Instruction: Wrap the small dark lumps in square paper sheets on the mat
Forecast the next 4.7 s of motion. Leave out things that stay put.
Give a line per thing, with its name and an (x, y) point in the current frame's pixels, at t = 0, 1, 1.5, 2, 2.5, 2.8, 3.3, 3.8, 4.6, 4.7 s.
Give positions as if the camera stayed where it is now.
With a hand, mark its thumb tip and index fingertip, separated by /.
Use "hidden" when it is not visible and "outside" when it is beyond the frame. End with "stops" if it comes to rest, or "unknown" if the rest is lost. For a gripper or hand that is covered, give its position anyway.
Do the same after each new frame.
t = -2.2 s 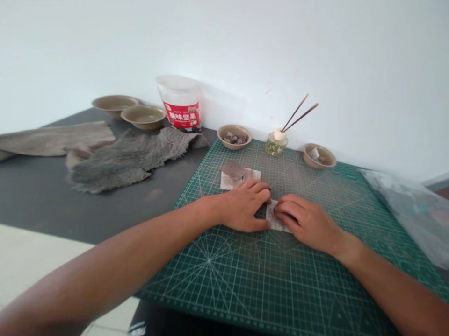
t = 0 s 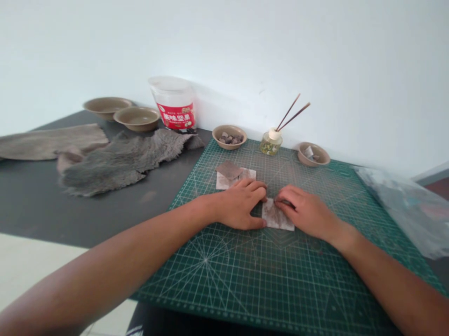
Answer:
small dark lump: (277, 203) (272, 210) (280, 206) (271, 215) (278, 203) (276, 204) (280, 215) (270, 211) (274, 212) (278, 208)
right hand: (280, 208)/(277, 209) (279, 212)/(274, 214) (281, 211)/(277, 215) (277, 215)/(272, 216) (280, 208)/(277, 210) (280, 209)/(277, 209) (279, 217)/(280, 221) (278, 214)/(276, 215) stops

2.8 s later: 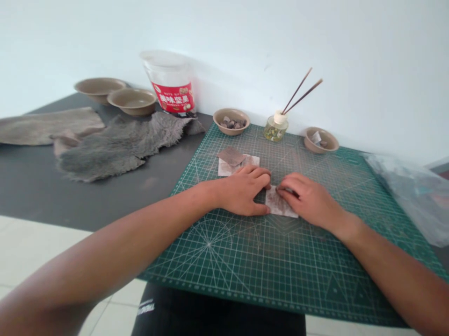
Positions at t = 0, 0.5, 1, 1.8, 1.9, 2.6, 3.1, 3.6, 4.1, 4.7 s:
small dark lump: (279, 190) (283, 202) (273, 198) (277, 198) (282, 195) (284, 193) (276, 206) (282, 191) (276, 206) (284, 192)
right hand: (283, 195)/(281, 196) (282, 204)/(283, 208) (281, 200)/(280, 202) (281, 202)/(280, 205) (282, 199)/(281, 201) (283, 199)/(282, 201) (283, 206)/(280, 209) (286, 199)/(281, 199) (282, 207)/(276, 209) (285, 198)/(282, 199)

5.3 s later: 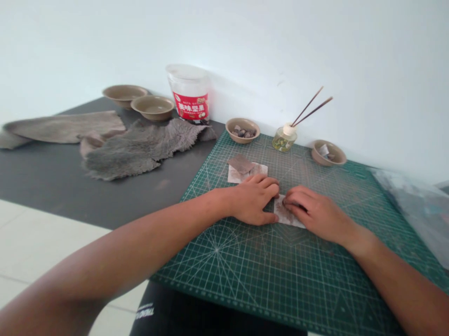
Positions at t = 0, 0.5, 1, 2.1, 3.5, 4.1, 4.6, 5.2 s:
small dark lump: (286, 203) (293, 202) (283, 213) (282, 214) (290, 215) (297, 205) (291, 216) (293, 199)
right hand: (293, 208)/(290, 209) (293, 207)/(291, 210) (290, 213)/(286, 216) (290, 214)/(286, 218) (293, 216)/(288, 218) (298, 210)/(296, 212) (295, 217)/(290, 220) (296, 207)/(291, 207)

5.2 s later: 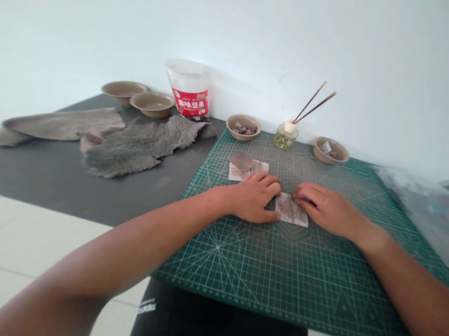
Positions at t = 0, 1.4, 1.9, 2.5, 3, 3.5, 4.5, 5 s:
small dark lump: (295, 198) (292, 198) (300, 204) (285, 209) (294, 202) (285, 215) (293, 197) (289, 212)
right hand: (298, 205)/(293, 205) (297, 204)/(293, 205) (301, 209)/(298, 211) (295, 213)/(290, 214) (295, 207)/(293, 209) (289, 219)/(286, 223) (294, 204)/(293, 206) (291, 212)/(291, 216)

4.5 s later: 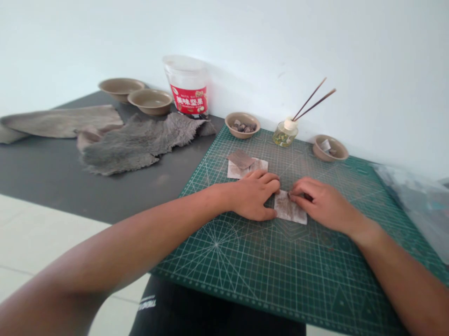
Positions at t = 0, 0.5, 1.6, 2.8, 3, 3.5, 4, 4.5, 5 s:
small dark lump: (290, 195) (287, 209) (295, 206) (286, 208) (295, 205) (286, 206) (296, 205) (288, 201) (295, 211)
right hand: (292, 202)/(291, 204) (289, 210)/(288, 214) (296, 210)/(296, 215) (292, 207)/(292, 211) (294, 209)/(295, 212) (293, 208)/(292, 211) (296, 210)/(296, 214) (295, 204)/(293, 207) (293, 213)/(295, 217)

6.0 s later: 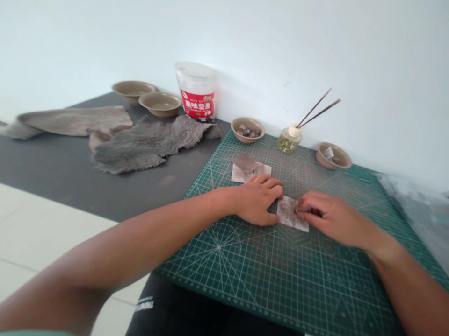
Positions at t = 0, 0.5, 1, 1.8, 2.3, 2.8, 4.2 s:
small dark lump: (298, 211) (290, 215) (309, 202) (315, 204) (311, 211) (317, 217) (315, 209)
left hand: (279, 221)/(279, 201) (278, 221)/(279, 201) (300, 209)/(308, 190) (306, 210)/(324, 202) (321, 221)/(325, 214) (319, 208)/(333, 217) (316, 216)/(323, 208)
right hand: (297, 216)/(297, 219) (295, 217)/(293, 221) (319, 204)/(312, 196) (324, 205)/(309, 205) (320, 216)/(298, 195) (323, 220)/(304, 206) (313, 211)/(300, 213)

